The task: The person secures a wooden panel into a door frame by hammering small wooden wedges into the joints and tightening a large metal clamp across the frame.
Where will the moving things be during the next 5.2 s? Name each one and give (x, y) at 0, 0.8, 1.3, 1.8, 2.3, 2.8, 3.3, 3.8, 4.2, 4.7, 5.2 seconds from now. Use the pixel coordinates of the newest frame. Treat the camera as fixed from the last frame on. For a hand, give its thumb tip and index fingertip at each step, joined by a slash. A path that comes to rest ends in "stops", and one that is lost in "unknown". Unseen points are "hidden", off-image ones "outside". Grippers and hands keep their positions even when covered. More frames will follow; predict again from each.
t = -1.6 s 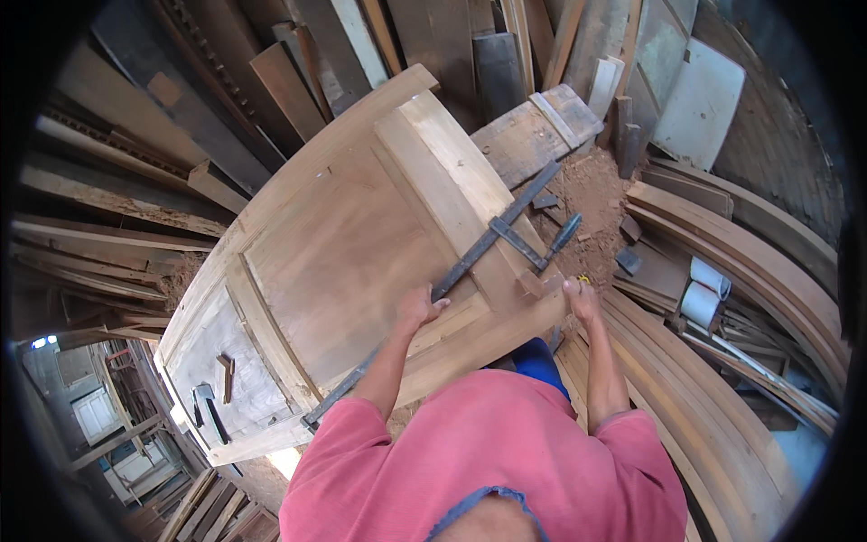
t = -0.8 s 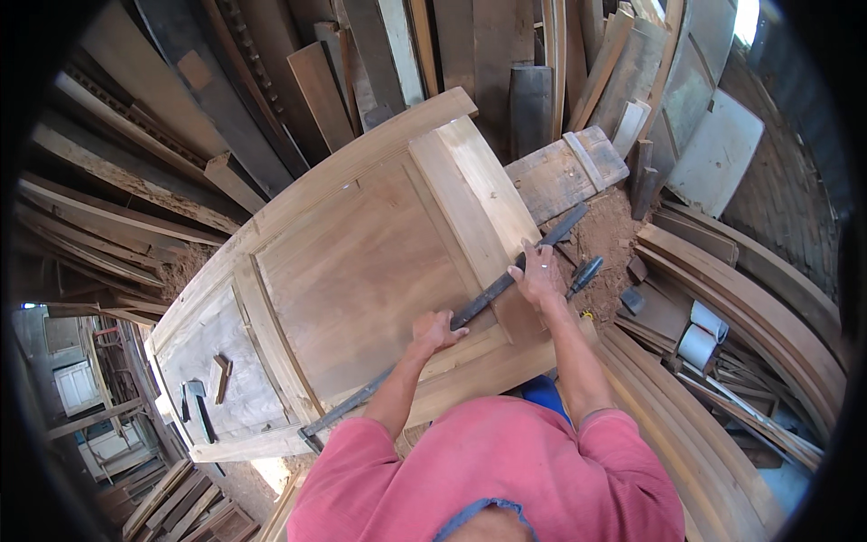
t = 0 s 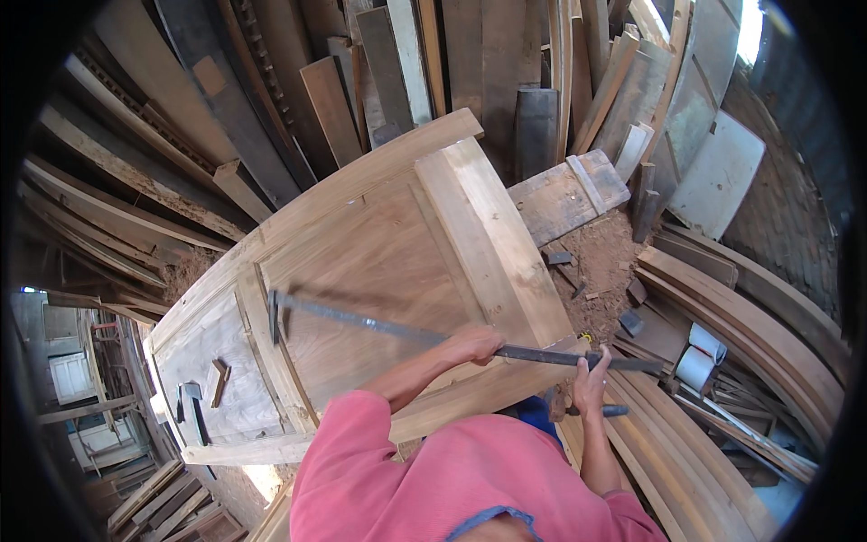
long metal bar clamp: (467, 346) (534, 267) (535, 263) (534, 266) (534, 265) (534, 260) (528, 256) (520, 228) (520, 227) (536, 248) (523, 224)
left hand: (485, 353)/(486, 350) (548, 319)/(550, 319) (560, 306)/(558, 306) (550, 307)/(555, 301) (489, 266)/(471, 234) (468, 224)/(453, 200) (417, 139)/(395, 118) (416, 121)/(410, 124) (418, 132)/(410, 120) (424, 163)/(398, 132) (429, 142)/(407, 119)
right hand: (582, 359)/(603, 342) (586, 389)/(590, 390) (589, 379)/(593, 378) (586, 379)/(591, 376) (586, 376)/(594, 375) (588, 376)/(597, 374) (595, 384)/(598, 384) (604, 386)/(600, 387) stops

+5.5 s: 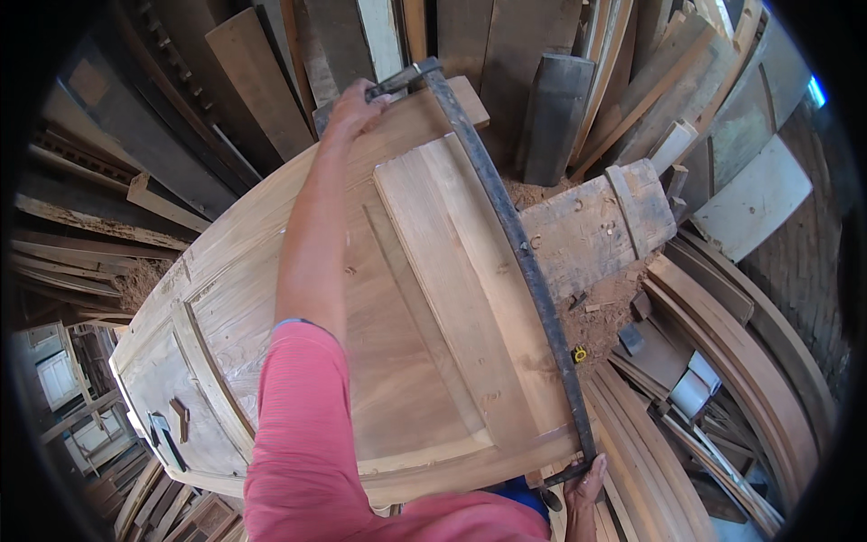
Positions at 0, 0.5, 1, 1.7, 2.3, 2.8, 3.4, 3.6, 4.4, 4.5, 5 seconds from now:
long metal bar clamp: (530, 268) (429, 325) (427, 333) (437, 324) (435, 323) (435, 325) (442, 335) (461, 350) (515, 325) (513, 312) (515, 287)
left hand: (390, 100)/(372, 91) (272, 210)/(257, 202) (283, 239)/(250, 230) (284, 240)/(251, 230) (284, 240)/(251, 230) (284, 241)/(251, 231) (290, 235)/(255, 228) (312, 245)/(279, 233) (433, 372)/(400, 345) (438, 375)/(403, 347) (458, 373)/(413, 347)
right hand: (604, 453)/(597, 455) (583, 457)/(578, 461) (587, 453)/(583, 454) (588, 452)/(584, 454) (588, 452)/(584, 454) (587, 452)/(583, 455) (581, 445)/(578, 445) (582, 444)/(578, 445) (620, 395)/(627, 380) (625, 382)/(631, 371) (629, 369)/(637, 362)

